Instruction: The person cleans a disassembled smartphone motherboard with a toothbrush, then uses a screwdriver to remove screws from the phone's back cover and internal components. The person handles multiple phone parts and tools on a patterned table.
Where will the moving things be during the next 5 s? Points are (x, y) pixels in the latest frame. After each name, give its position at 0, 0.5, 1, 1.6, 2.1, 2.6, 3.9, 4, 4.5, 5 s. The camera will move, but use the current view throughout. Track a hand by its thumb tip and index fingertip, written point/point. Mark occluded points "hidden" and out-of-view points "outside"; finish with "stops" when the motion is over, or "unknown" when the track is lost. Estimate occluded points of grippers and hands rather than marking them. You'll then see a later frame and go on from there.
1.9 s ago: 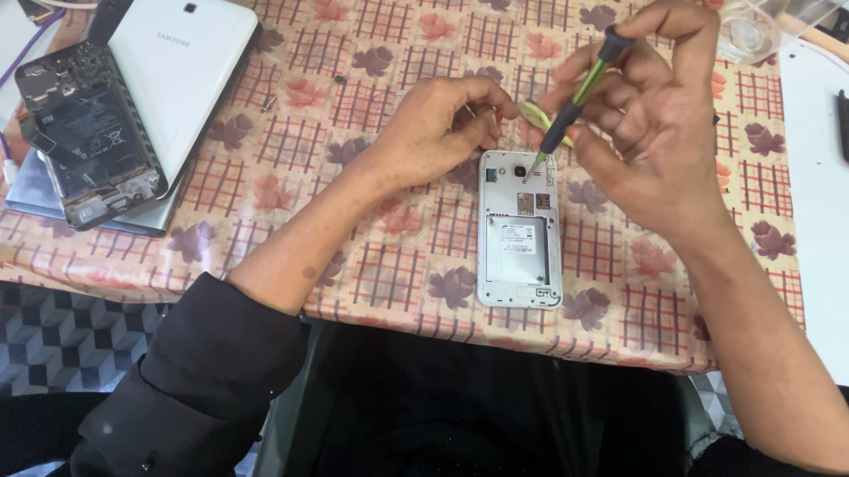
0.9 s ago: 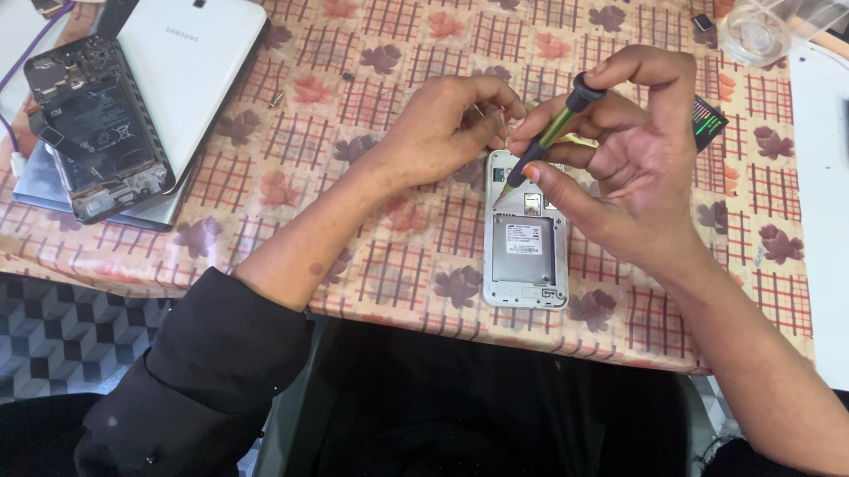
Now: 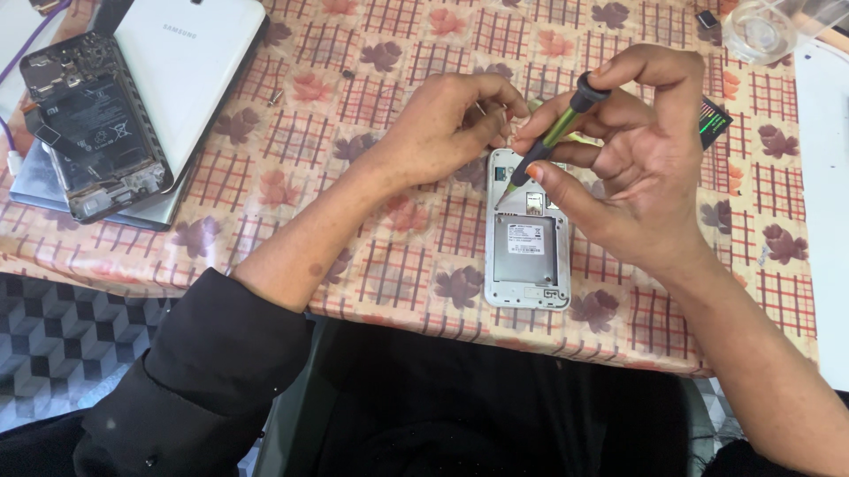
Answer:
green and black screwdriver: (548, 139) (548, 143) (548, 146) (547, 148) (547, 150) (542, 151) (548, 149) (544, 146) (516, 161) (528, 157)
left hand: (496, 116)/(518, 112) (496, 116)/(518, 112) (498, 116)/(517, 115) (498, 117)/(517, 115) (501, 116)/(518, 114) (502, 116)/(519, 112) (503, 118)/(521, 114) (501, 119)/(518, 114) (504, 123)/(519, 114) (516, 124)/(520, 119)
right hand: (540, 158)/(601, 94) (537, 165)/(594, 93) (537, 171)/(590, 100) (537, 172)/(588, 104) (537, 173)/(590, 103) (531, 175)/(592, 103) (526, 160)/(596, 90) (525, 169)/(596, 97) (503, 192)/(545, 126) (523, 190)/(557, 105)

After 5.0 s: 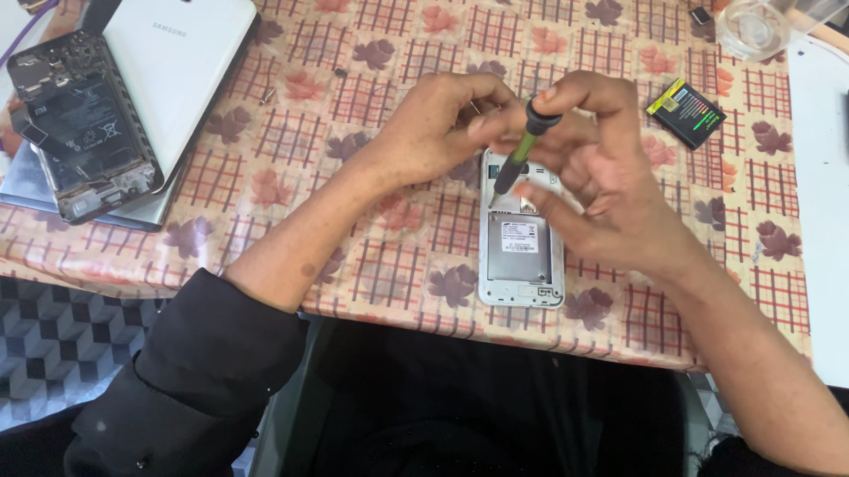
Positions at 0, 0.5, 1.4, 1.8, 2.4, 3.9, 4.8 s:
green and black screwdriver: (521, 154) (530, 146) (535, 147) (533, 146) (527, 139) (564, 123) (547, 136)
left hand: (509, 122)/(513, 117) (497, 124)/(508, 112) (496, 117)/(516, 112) (493, 124)/(506, 118) (502, 130)/(521, 113) (510, 176)/(524, 140) (509, 177)/(516, 140)
right hand: (517, 188)/(550, 102) (518, 174)/(576, 86) (509, 175)/(564, 95) (532, 172)/(580, 89) (518, 166)/(568, 85) (549, 133)/(634, 59) (537, 148)/(608, 73)

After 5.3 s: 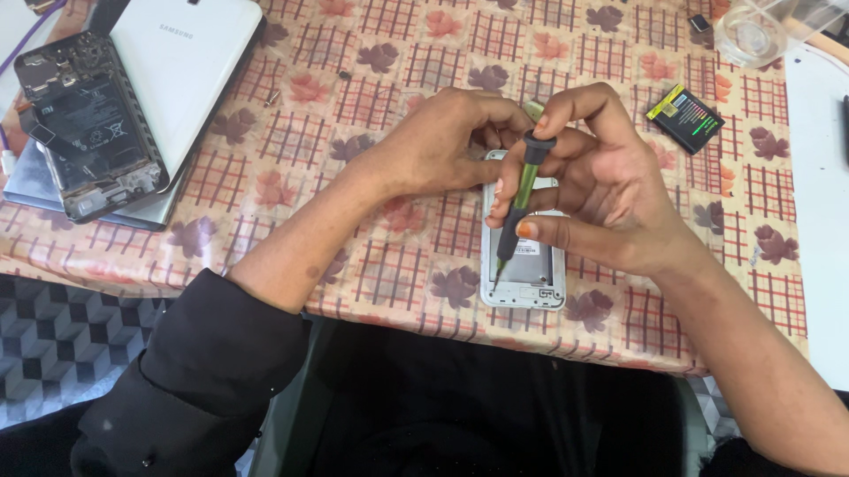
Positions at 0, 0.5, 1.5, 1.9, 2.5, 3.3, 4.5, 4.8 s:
green and black screwdriver: (517, 212) (516, 214) (516, 215) (516, 218) (516, 217) (515, 217) (514, 265) (509, 265)
right hand: (519, 225)/(547, 136) (518, 228)/(541, 140) (520, 228)/(540, 144) (519, 233)/(540, 148) (519, 231)/(539, 141) (520, 232)/(540, 147) (514, 298)/(532, 238) (522, 283)/(526, 217)

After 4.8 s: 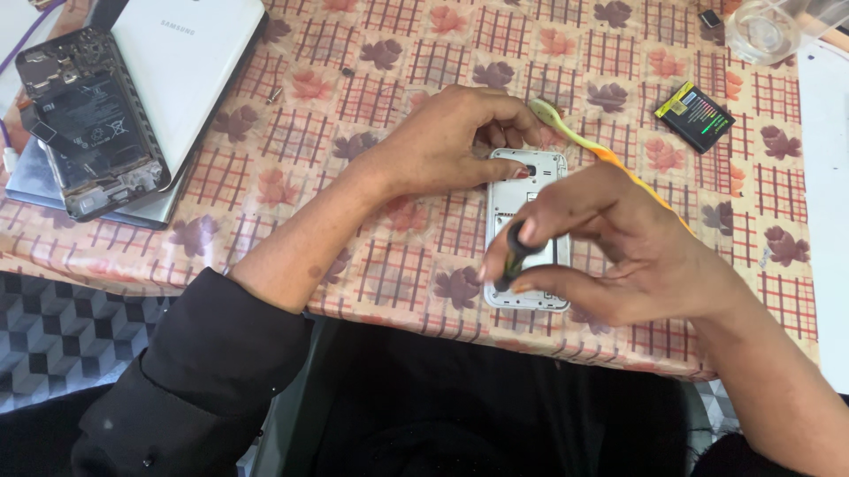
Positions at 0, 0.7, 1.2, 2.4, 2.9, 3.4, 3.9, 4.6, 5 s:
green and black screwdriver: (512, 264) (526, 250) (520, 243) (523, 254) (512, 222) (521, 255) (537, 252) (541, 251) (554, 256)
right hand: (524, 281)/(529, 215) (521, 277)/(556, 205) (531, 265)/(552, 202) (539, 281)/(550, 214) (509, 253)/(523, 164) (542, 277)/(552, 218) (545, 278)/(566, 217) (557, 268)/(570, 195) (572, 274)/(579, 203)

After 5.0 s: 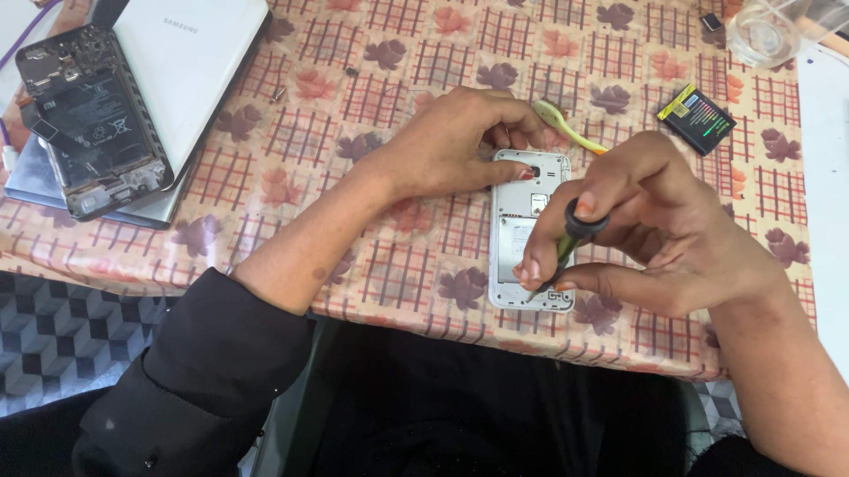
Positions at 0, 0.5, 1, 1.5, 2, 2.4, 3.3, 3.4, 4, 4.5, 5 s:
green and black screwdriver: (562, 256) (552, 261) (549, 263) (555, 267) (564, 244) (559, 272) (560, 249) (570, 249) (563, 254) (556, 250) (555, 254)
right hand: (579, 274)/(589, 204) (567, 281)/(570, 216) (560, 284)/(568, 220) (558, 293)/(575, 215) (556, 275)/(600, 183) (567, 286)/(599, 221) (552, 279)/(609, 206) (537, 285)/(603, 195) (571, 283)/(600, 202) (563, 282)/(586, 201) (561, 301)/(589, 215)

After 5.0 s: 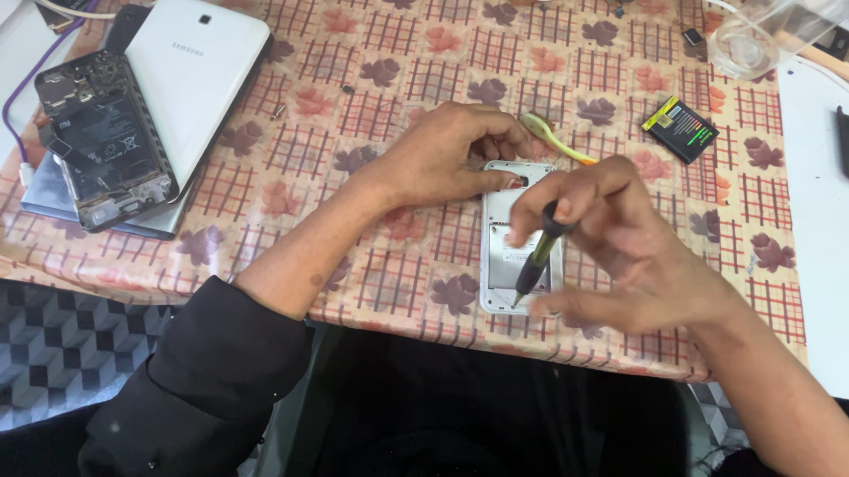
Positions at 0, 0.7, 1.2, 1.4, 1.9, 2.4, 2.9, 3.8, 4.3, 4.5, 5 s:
green and black screwdriver: (540, 256) (546, 262) (539, 275) (540, 277) (540, 261) (594, 167) (546, 199) (512, 224) (502, 232) stops
white smartphone without back cover: (521, 238) (520, 238) (519, 238) (517, 237) (519, 240) (521, 244) (496, 177) (444, 73) (148, 27) (131, 15) (90, 111)
left hand: (516, 185)/(530, 150) (514, 186)/(531, 152) (512, 188)/(527, 155) (507, 188)/(521, 153) (511, 188)/(532, 152) (509, 248)/(531, 162) (493, 160)/(511, 99) (458, 75)/(426, 3) outside outside (49, 71)/(7, 72)
right hand: (548, 301)/(569, 218) (551, 287)/(576, 225) (549, 290)/(556, 230) (551, 290)/(577, 237) (546, 278)/(575, 220) (553, 170)/(566, 110) (513, 228)/(516, 173) (510, 242)/(493, 197) (506, 246)/(484, 208) stops

